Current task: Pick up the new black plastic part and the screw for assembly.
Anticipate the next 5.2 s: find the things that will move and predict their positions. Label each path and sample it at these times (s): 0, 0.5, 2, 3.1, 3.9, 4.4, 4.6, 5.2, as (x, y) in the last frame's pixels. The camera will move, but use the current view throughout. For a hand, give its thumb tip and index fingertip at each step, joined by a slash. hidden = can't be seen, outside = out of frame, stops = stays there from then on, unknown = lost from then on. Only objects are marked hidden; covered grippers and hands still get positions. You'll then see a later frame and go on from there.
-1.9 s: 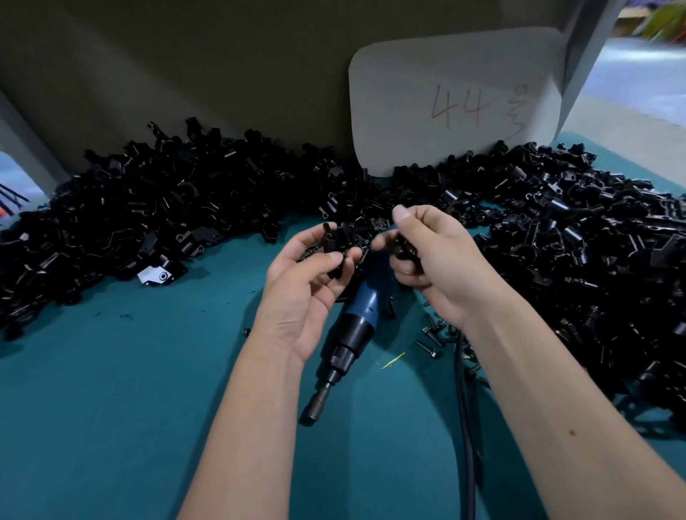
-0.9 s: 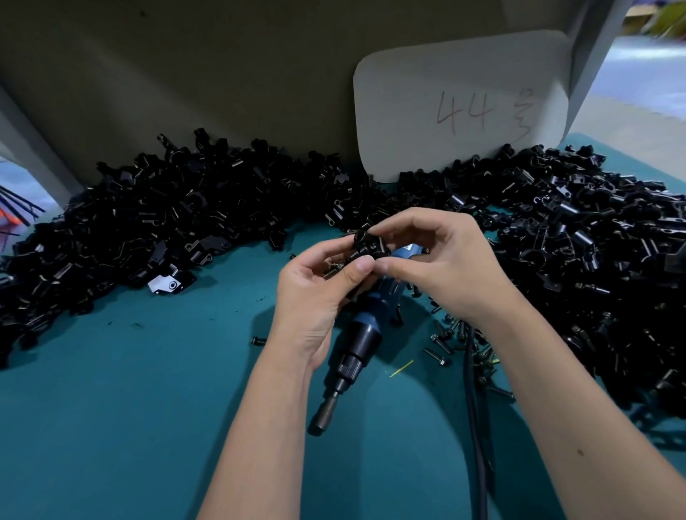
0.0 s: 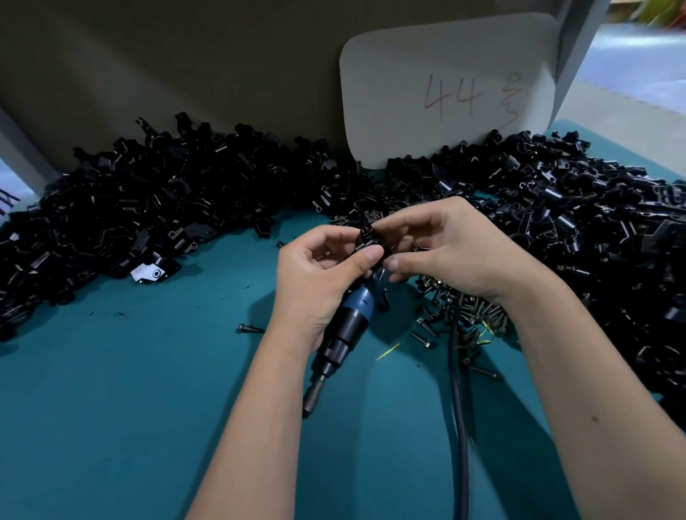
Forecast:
black plastic clamp half: (361, 247) (364, 243) (305, 244) (311, 247) (351, 240) (353, 245) (354, 242) (327, 237)
black plastic clamp half: (370, 237) (373, 234) (316, 229) (323, 233) (361, 232) (364, 241) (364, 235) (334, 232)
small metal screw: (421, 340) (421, 340) (421, 340) (424, 345) (364, 223) (356, 231) hidden hidden
left hand: (381, 253)/(367, 235) (378, 248)/(367, 230) (312, 223)/(303, 229) (322, 226)/(310, 231) (370, 246)/(354, 232) (376, 252)/(360, 237) (373, 249)/(357, 234) (350, 240)/(325, 228)
right hand: (387, 267)/(371, 232) (388, 255)/(380, 232) (420, 304)/(432, 300) (414, 341)/(423, 334) (372, 219)/(376, 224) (363, 225)/(389, 246) (368, 204)/(392, 258) (395, 285)/(403, 281)

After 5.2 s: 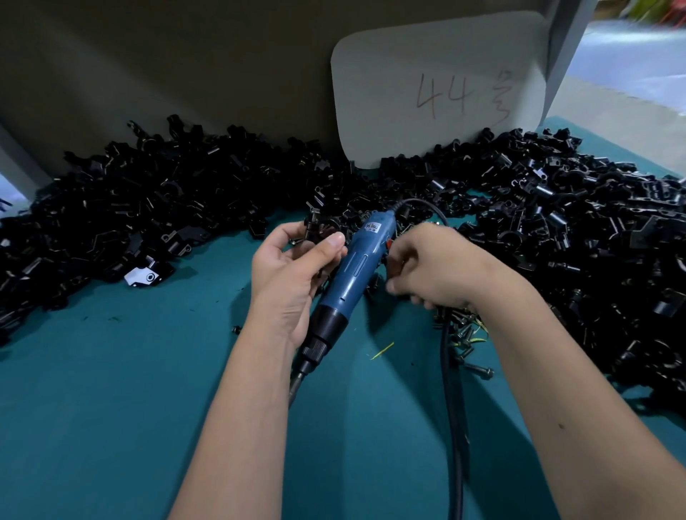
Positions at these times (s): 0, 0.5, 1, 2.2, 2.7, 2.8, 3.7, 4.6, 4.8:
black plastic clamp half: (319, 238) (330, 236) (329, 236) (328, 239) (341, 240) (341, 243) (328, 233) (310, 254) (284, 258)
black plastic clamp half: (327, 233) (342, 229) (341, 229) (337, 232) (347, 237) (347, 239) (338, 228) (318, 241) (288, 253)
small metal screw: (387, 285) (357, 212) (348, 217) (331, 217) (333, 220) (332, 221) hidden hidden hidden
left hand: (342, 241)/(318, 229) (354, 246)/(336, 232) (355, 248)/(339, 232) (360, 250)/(338, 232) (373, 257)/(341, 245) (372, 258)/(338, 248) (359, 248)/(336, 234) (309, 213)/(312, 228) (274, 227)/(293, 243)
right hand: (389, 284)/(397, 280) (363, 220)/(361, 209) (352, 212)/(369, 233) (341, 209)/(367, 233) (343, 216)/(349, 228) (341, 217)/(341, 225) (350, 222)/(346, 221) (374, 178)/(345, 229) (334, 236)/(395, 236)

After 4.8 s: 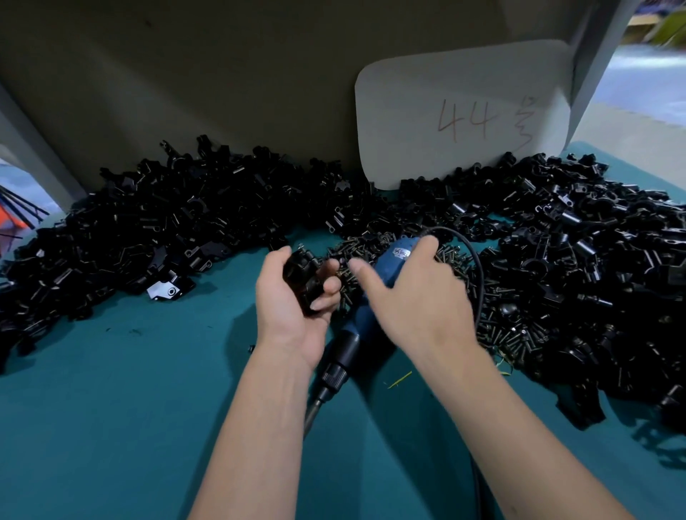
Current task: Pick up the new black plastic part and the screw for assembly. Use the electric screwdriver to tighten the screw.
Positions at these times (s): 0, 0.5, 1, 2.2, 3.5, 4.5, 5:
blue electric screwdriver: (359, 325) (382, 315) (478, 221) (505, 235) (503, 233) (515, 235) (541, 211)
black plastic clamp half: (303, 279) (310, 279) (326, 274) (348, 310) (347, 321) (352, 322) (340, 315)
black plastic clamp half: (308, 273) (311, 274) (332, 270) (353, 310) (351, 322) (356, 322) (345, 315)
left hand: (295, 247)/(313, 264) (310, 238)/(311, 257) (325, 253)/(322, 273) (364, 297)/(341, 302) (366, 304)/(346, 321) (367, 304)/(346, 317) (352, 297)/(330, 310)
right hand: (354, 259)/(415, 260) (369, 279)/(417, 265) (516, 185)/(501, 204) (529, 169)/(530, 193) (513, 182)/(517, 198) (509, 184)/(516, 199) (560, 135)/(541, 170)

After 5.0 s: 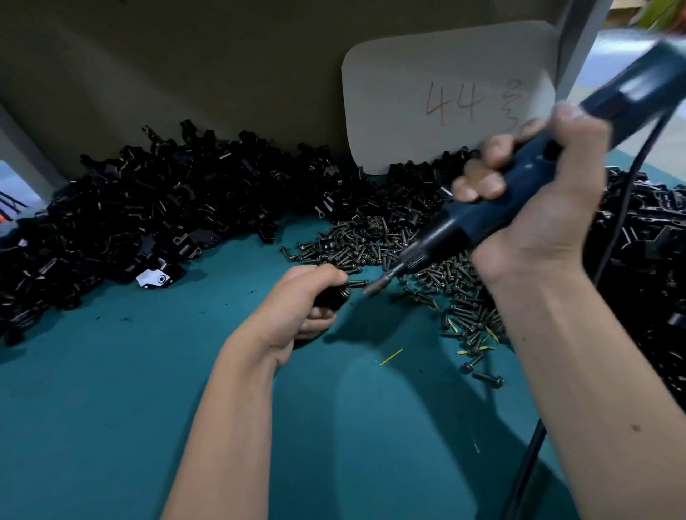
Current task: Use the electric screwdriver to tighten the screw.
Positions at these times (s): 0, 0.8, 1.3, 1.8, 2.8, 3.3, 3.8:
blue electric screwdriver: (520, 182) (504, 206) (506, 203) (504, 201) (501, 211) (528, 188) (517, 192)
black plastic clamp half: (331, 297) (347, 289) (348, 287) (349, 286) (352, 289) (321, 273) (345, 290)
black plastic clamp half: (336, 297) (350, 286) (350, 284) (351, 283) (354, 287) (324, 271) (349, 288)
left hand: (343, 279)/(321, 292) (398, 290)/(343, 297) (377, 292)/(341, 299) (380, 287)/(342, 297) (371, 292)/(350, 298) (353, 266)/(320, 290) (346, 265)/(338, 290)
right hand: (540, 111)/(523, 147) (528, 141)/(523, 172) (522, 142)/(524, 168) (520, 142)/(523, 167) (508, 161)/(512, 179) (561, 127)/(541, 159) (546, 119)/(535, 155)

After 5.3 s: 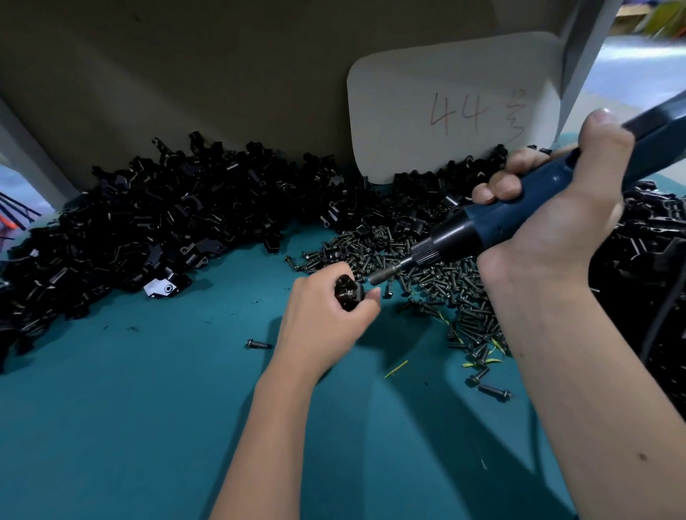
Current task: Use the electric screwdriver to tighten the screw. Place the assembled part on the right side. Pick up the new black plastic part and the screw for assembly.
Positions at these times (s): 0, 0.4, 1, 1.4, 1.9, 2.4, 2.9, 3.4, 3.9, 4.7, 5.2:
blue electric screwdriver: hidden (515, 196) (439, 252) (401, 284) (394, 306) (389, 315) stops
black plastic clamp half: (348, 293) (364, 294) (287, 272) (317, 279) (354, 266) (626, 237) hidden hidden hidden hidden hidden
black plastic clamp half: (352, 291) (366, 292) (292, 272) (322, 274) (356, 258) (632, 235) hidden hidden hidden hidden hidden
black plastic clamp half: hidden hidden hidden hidden hidden hidden hidden (512, 243) (396, 222) (287, 251) (346, 265)
black plastic clamp half: hidden hidden hidden hidden hidden hidden hidden (547, 218) (419, 186) (375, 216) (358, 240)
left hand: (375, 289)/(339, 303) (389, 291)/(361, 309) (308, 252)/(289, 278) (305, 245)/(322, 283) (335, 222)/(351, 256) (580, 254)/(622, 214) (667, 284)/(653, 247) (513, 245)/(521, 242) (395, 219)/(399, 218) (291, 261)/(272, 225) (339, 282)/(329, 248)

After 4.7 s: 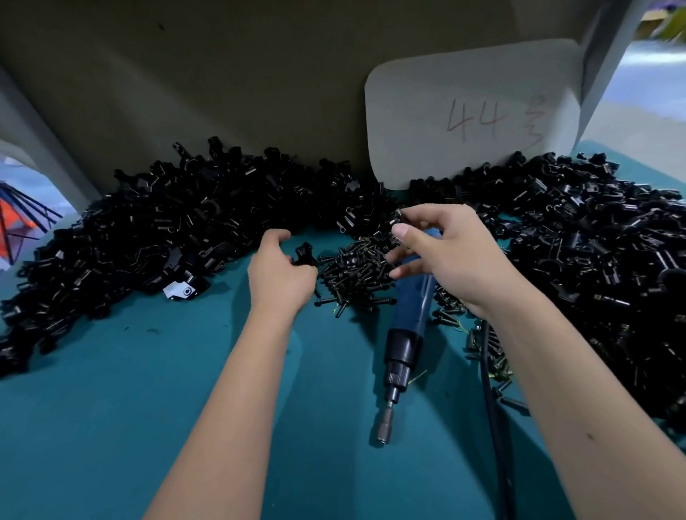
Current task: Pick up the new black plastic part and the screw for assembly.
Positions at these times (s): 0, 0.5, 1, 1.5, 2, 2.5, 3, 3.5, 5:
black plastic clamp half: (304, 256) (365, 271) (356, 263) (338, 272) (364, 267) (345, 272) (271, 261) (273, 267) (348, 273)
black plastic clamp half: (396, 223) (378, 247) (387, 243) (385, 234) (372, 252) (354, 246) (278, 243) (280, 247) (356, 262)
left hand: (307, 266)/(290, 230) (358, 289)/(348, 255) (366, 278)/(358, 246) (339, 262)/(346, 247) (383, 275)/(365, 248) (352, 258)/(351, 248) (266, 241)/(271, 245) (269, 243)/(273, 250) (347, 261)/(350, 256)
right hand: (396, 227)/(389, 225) (386, 254)/(381, 234) (383, 260)/(378, 230) (390, 240)/(392, 228) (383, 266)/(374, 240) (359, 264)/(353, 236) (355, 286)/(338, 266) (359, 308)/(355, 307) (371, 229)/(379, 240)

